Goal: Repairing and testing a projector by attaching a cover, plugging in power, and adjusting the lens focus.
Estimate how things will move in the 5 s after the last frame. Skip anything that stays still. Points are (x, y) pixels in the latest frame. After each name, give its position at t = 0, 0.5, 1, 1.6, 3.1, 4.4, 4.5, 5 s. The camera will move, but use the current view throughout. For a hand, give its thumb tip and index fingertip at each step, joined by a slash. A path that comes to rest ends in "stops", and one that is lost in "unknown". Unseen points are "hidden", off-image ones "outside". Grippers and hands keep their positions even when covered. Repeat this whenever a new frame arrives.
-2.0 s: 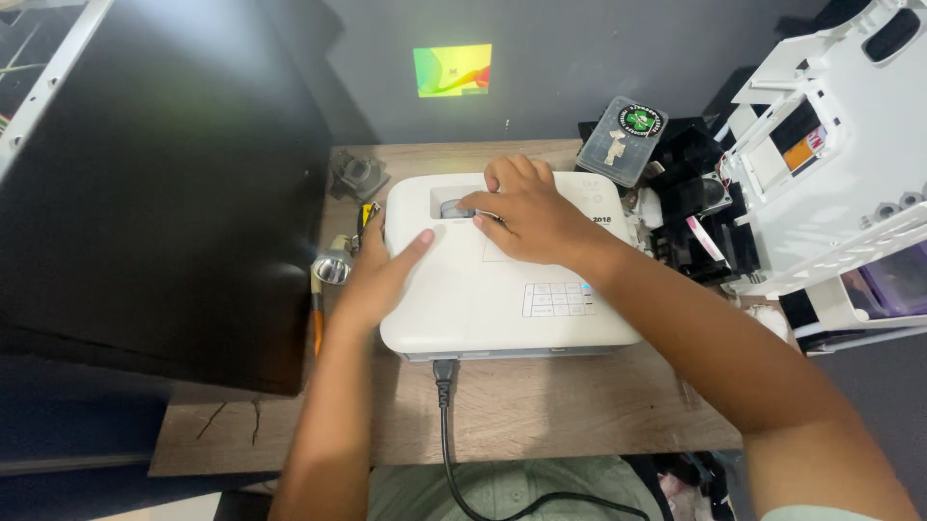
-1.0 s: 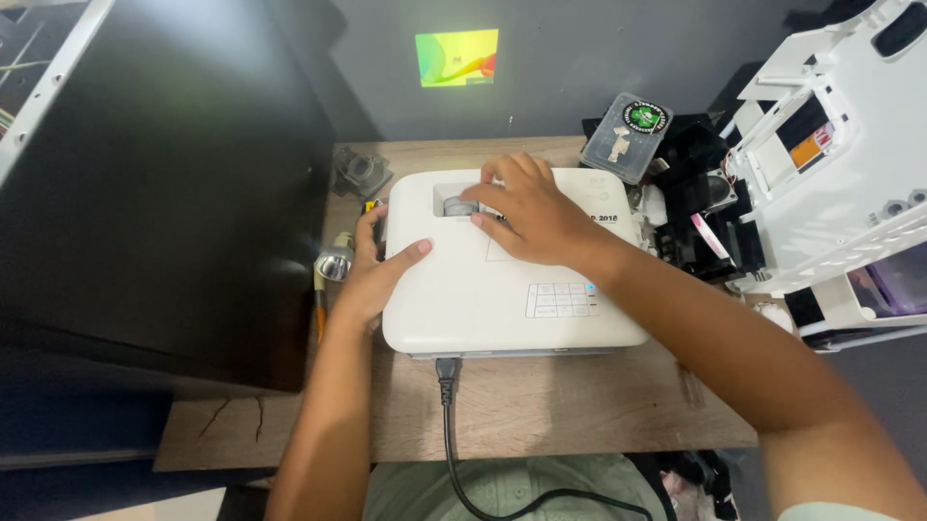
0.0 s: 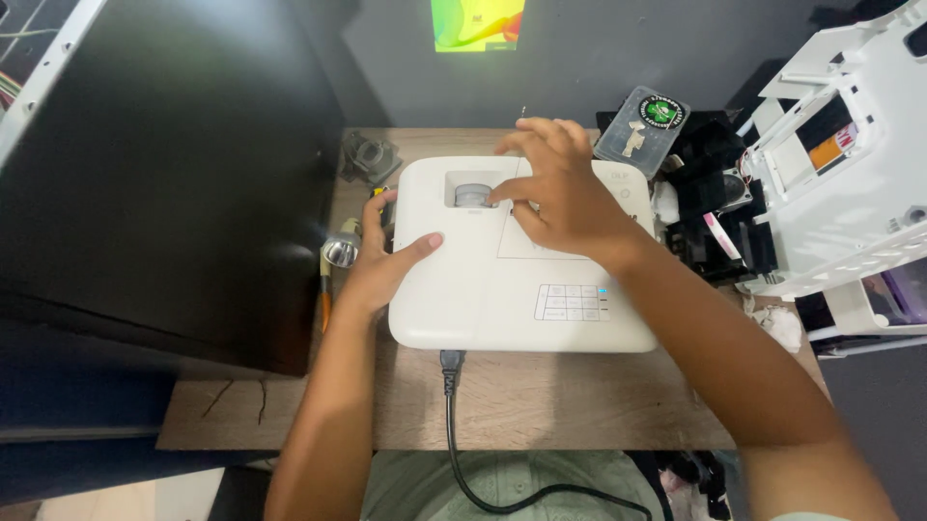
right hand: (521, 194)/(497, 206) (518, 203)/(493, 213) (514, 203)/(489, 208) (508, 206)/(488, 206) (512, 201)/(494, 206) (495, 209)/(479, 198) stops

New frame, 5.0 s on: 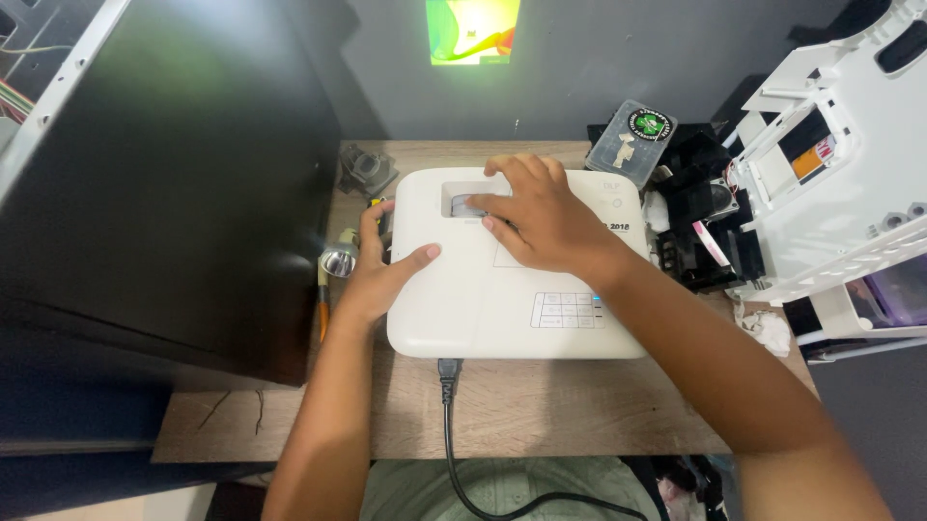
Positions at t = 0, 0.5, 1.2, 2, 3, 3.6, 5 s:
left hand: (432, 247)/(392, 203) (430, 247)/(390, 204) (431, 247)/(391, 203) (431, 247)/(391, 204) (433, 248)/(420, 215) (432, 251)/(413, 214) (425, 240)/(423, 221)
right hand: (490, 219)/(474, 207) (487, 219)/(480, 207) (487, 223)/(479, 209) (496, 224)/(492, 214) (497, 232)/(492, 212) (496, 235)/(488, 215) (495, 236)/(483, 219)

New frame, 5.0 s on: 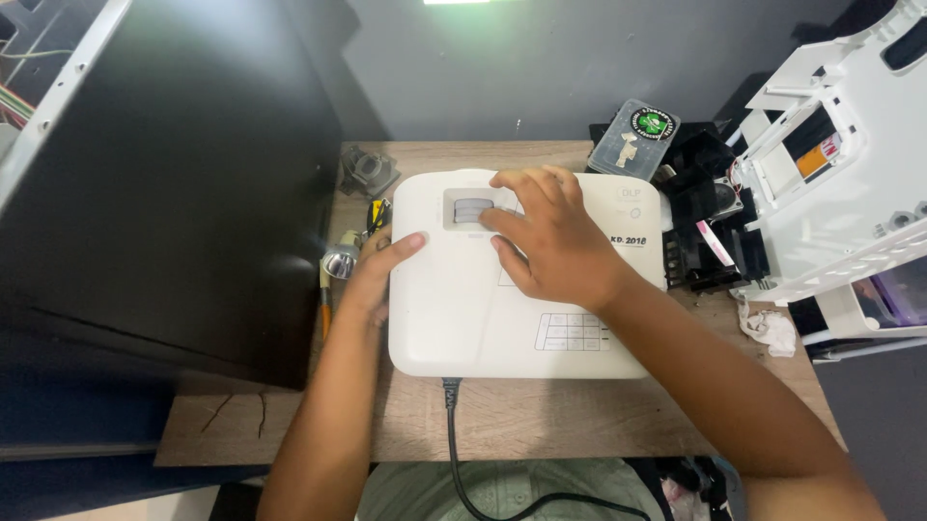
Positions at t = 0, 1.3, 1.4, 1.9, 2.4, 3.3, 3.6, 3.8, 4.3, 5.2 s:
right hand: (497, 238)/(485, 221) (494, 231)/(485, 214) (494, 232)/(488, 218) (492, 235)/(479, 216) (493, 232)/(484, 214) (494, 232)/(499, 226) (490, 237)/(485, 217) (505, 222)/(486, 209) (529, 222)/(505, 228) (521, 224)/(495, 226)

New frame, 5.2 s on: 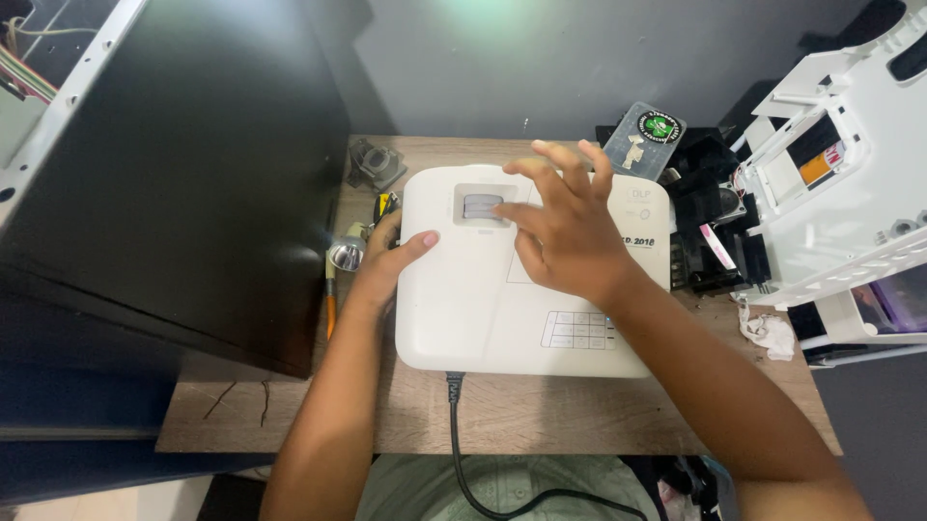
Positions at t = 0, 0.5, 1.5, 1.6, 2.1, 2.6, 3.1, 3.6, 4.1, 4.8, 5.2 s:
right hand: (530, 221)/(505, 222) (531, 222)/(508, 223) (526, 211)/(509, 198) (522, 215)/(505, 206) (512, 226)/(501, 224) (507, 224)/(505, 227) (498, 229)/(489, 226) (509, 223)/(494, 203) (514, 226)/(491, 208) (508, 224)/(495, 210) (501, 225)/(482, 210)

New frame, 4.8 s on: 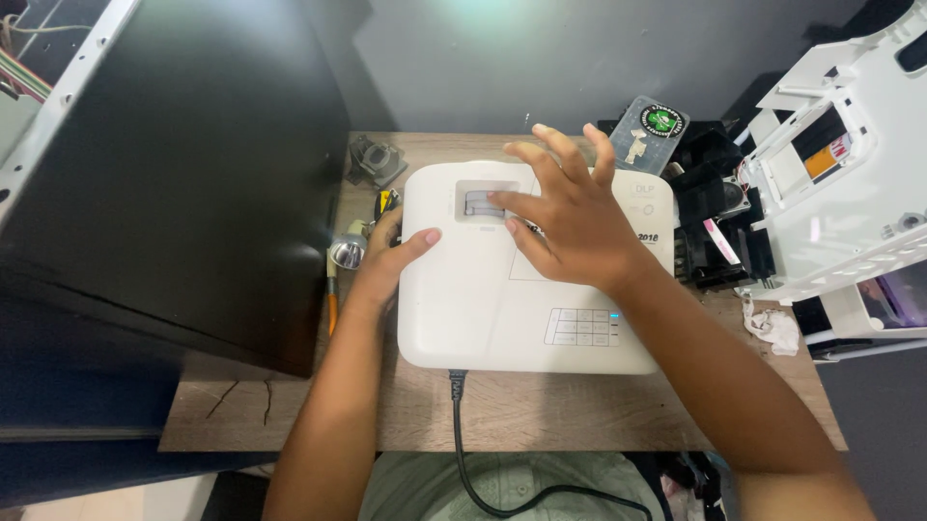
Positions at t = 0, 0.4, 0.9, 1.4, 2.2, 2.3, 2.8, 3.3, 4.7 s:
right hand: (510, 220)/(497, 207) (503, 222)/(483, 207) (500, 233)/(479, 220) (500, 231)/(482, 218) (506, 228)/(492, 218) (507, 227)/(492, 216) (509, 226)/(499, 217) (511, 226)/(502, 221) (542, 144)/(537, 96)

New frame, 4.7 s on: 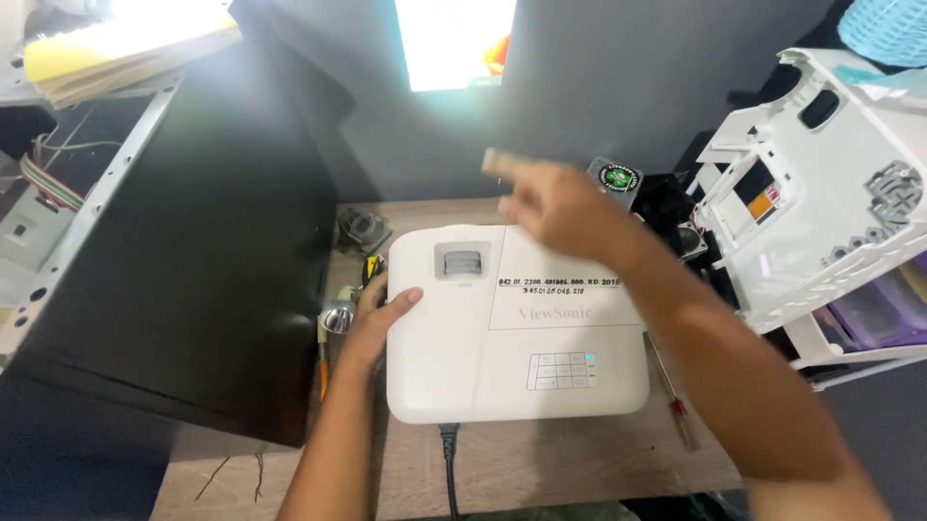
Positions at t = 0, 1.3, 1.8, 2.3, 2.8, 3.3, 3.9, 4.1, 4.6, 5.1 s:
right hand: (503, 212)/(495, 172) (486, 278)/(489, 274) (485, 278)/(486, 274) (513, 134)/(508, 84) (451, 83)/(406, 73) outside/(425, 4) outside/(413, 29) (426, 16)/(406, 71) outside/(416, 31) (442, 85)/(405, 78)

